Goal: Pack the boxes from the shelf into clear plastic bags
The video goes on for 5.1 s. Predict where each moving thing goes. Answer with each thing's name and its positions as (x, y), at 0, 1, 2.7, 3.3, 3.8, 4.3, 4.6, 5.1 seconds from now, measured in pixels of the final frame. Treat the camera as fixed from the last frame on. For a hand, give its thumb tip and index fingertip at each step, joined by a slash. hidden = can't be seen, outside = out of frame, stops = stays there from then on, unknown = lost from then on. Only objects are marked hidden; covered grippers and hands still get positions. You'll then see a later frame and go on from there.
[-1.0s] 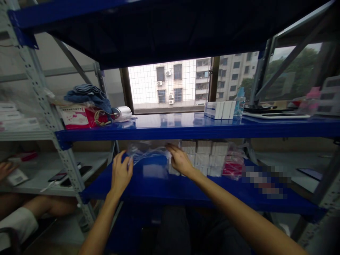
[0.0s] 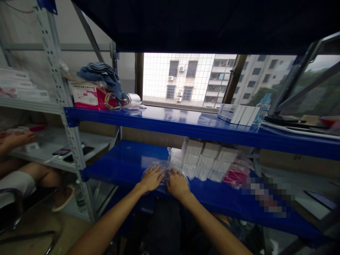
clear plastic bag: (164, 172) (158, 183) (131, 165) (134, 170) stops
clear plastic bag: (175, 157) (175, 157) (175, 157) (178, 170) (195, 190) (192, 182) (195, 180) (192, 185)
stack of white boxes: (175, 158) (175, 158) (175, 157) (177, 171) (192, 191) (187, 182) stops
left hand: (162, 174)/(164, 168) (149, 168)/(152, 159) (151, 166)/(152, 160) (164, 165)/(168, 159) (186, 184)/(190, 182) (180, 171)/(175, 174) (180, 153)/(180, 164) (180, 180)/(180, 171)
right hand: (168, 180)/(167, 173) (168, 180)/(168, 173) (162, 163)/(164, 154) (179, 181)/(173, 174) (194, 185)/(193, 182) (196, 175)/(191, 173) (189, 170)/(184, 169) (200, 180)/(194, 171)

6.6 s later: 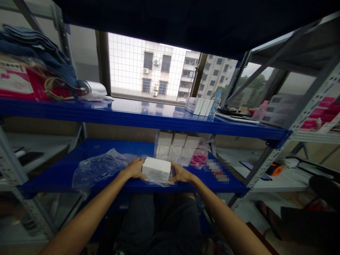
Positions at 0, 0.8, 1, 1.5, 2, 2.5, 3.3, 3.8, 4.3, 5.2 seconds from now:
clear plastic bag: (157, 178) (158, 176) (158, 176) (158, 176) (158, 176) (158, 176) (158, 176) (158, 176) (154, 170) (142, 172)
stack of white boxes: (157, 170) (153, 166) (155, 162) (159, 150) (170, 153) (178, 99) (184, 105) stops
left hand: (146, 181)/(149, 163) (148, 175)/(150, 156) (147, 174)/(150, 157) (152, 161)/(146, 138) (155, 167)/(152, 136) (176, 88)/(171, 84) (180, 111)/(178, 112) (165, 129)/(168, 127) (140, 158)/(140, 159) (128, 175)/(125, 172)
right hand: (170, 183)/(165, 167) (161, 177)/(159, 160) (160, 171)/(162, 155) (169, 158)/(167, 147) (182, 169)/(195, 134) (191, 98)/(193, 91) (180, 101)/(191, 98) (209, 110)/(202, 112) (170, 171)/(170, 166) (162, 188)/(160, 184)

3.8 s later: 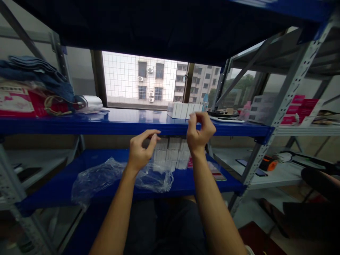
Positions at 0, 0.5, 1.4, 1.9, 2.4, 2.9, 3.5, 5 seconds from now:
clear plastic bag: (155, 178) (151, 175) (140, 177) (143, 180) (147, 187) (123, 172) (100, 175) (98, 178)
left hand: (156, 135)/(160, 133) (137, 165)/(138, 166) (126, 182)/(123, 180) (143, 180)/(143, 168) (145, 186)/(140, 176) (115, 166)/(112, 156) (99, 178)/(89, 173) (142, 175)/(134, 160)
right hand: (193, 115)/(188, 117) (168, 175)/(168, 170) (161, 192)/(158, 188) (146, 178)/(149, 169) (159, 178)/(162, 174) (138, 170)/(138, 161) (114, 173)/(117, 167) (157, 176)/(159, 169)

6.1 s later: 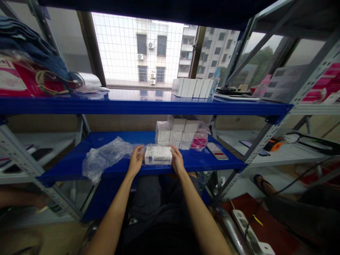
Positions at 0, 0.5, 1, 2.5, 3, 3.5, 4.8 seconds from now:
left hand: (144, 154)/(143, 147) (145, 152)/(144, 155) (138, 150)/(140, 149) (153, 163)/(148, 147) (146, 153)/(142, 143) (145, 159)/(147, 148) (154, 163)/(150, 152)
right hand: (171, 150)/(170, 146) (172, 150)/(172, 150) (179, 148)/(177, 148) (163, 165)/(167, 144) (170, 156)/(172, 144) (171, 161)/(170, 148) (170, 160)/(171, 164)

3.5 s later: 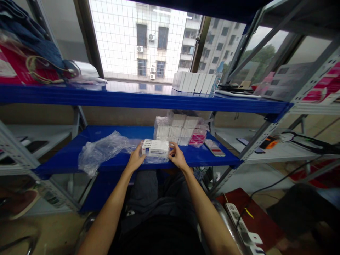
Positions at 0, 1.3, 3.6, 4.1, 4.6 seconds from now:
stack of white and blue boxes: (156, 148) (155, 148) (208, 39) (204, 61) (205, 62)
left hand: (144, 154)/(146, 143) (152, 158)/(148, 147) unknown
right hand: (169, 157)/(169, 144) (169, 155)/(169, 160) (210, 55)/(226, 30) (200, 69)/(214, 49) (196, 91)/(189, 88)

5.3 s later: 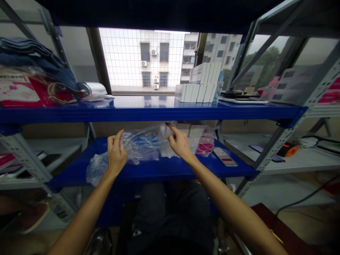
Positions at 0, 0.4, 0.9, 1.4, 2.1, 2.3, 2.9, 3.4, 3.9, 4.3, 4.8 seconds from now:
clear plastic bag: (144, 144) (153, 168) (154, 169) (148, 163) (112, 160) (114, 161) (109, 163) stops
bagged pack of white boxes: (167, 144) (167, 144) (167, 144) (167, 144) (167, 144) (167, 144) (164, 138) (153, 152) (161, 162) (161, 162) (158, 162)
left hand: (123, 145)/(126, 132) (144, 183)/(147, 170) (153, 166)/(150, 155) (146, 154)/(144, 144) (111, 164)/(108, 157) (112, 154)/(112, 146) (153, 158)/(154, 152) (143, 155)/(142, 146) (149, 159)/(151, 155) (147, 160)/(146, 151) (142, 159)/(147, 152)
right hand: (171, 140)/(165, 128) (170, 182)/(166, 173) (156, 171)/(159, 160) (163, 163)/(162, 156) (120, 161)/(122, 155) (132, 149)/(130, 144) (160, 139)/(162, 131) (159, 156)/(155, 146) (174, 156)/(174, 155) (173, 158)/(174, 157) (176, 158)/(171, 156)

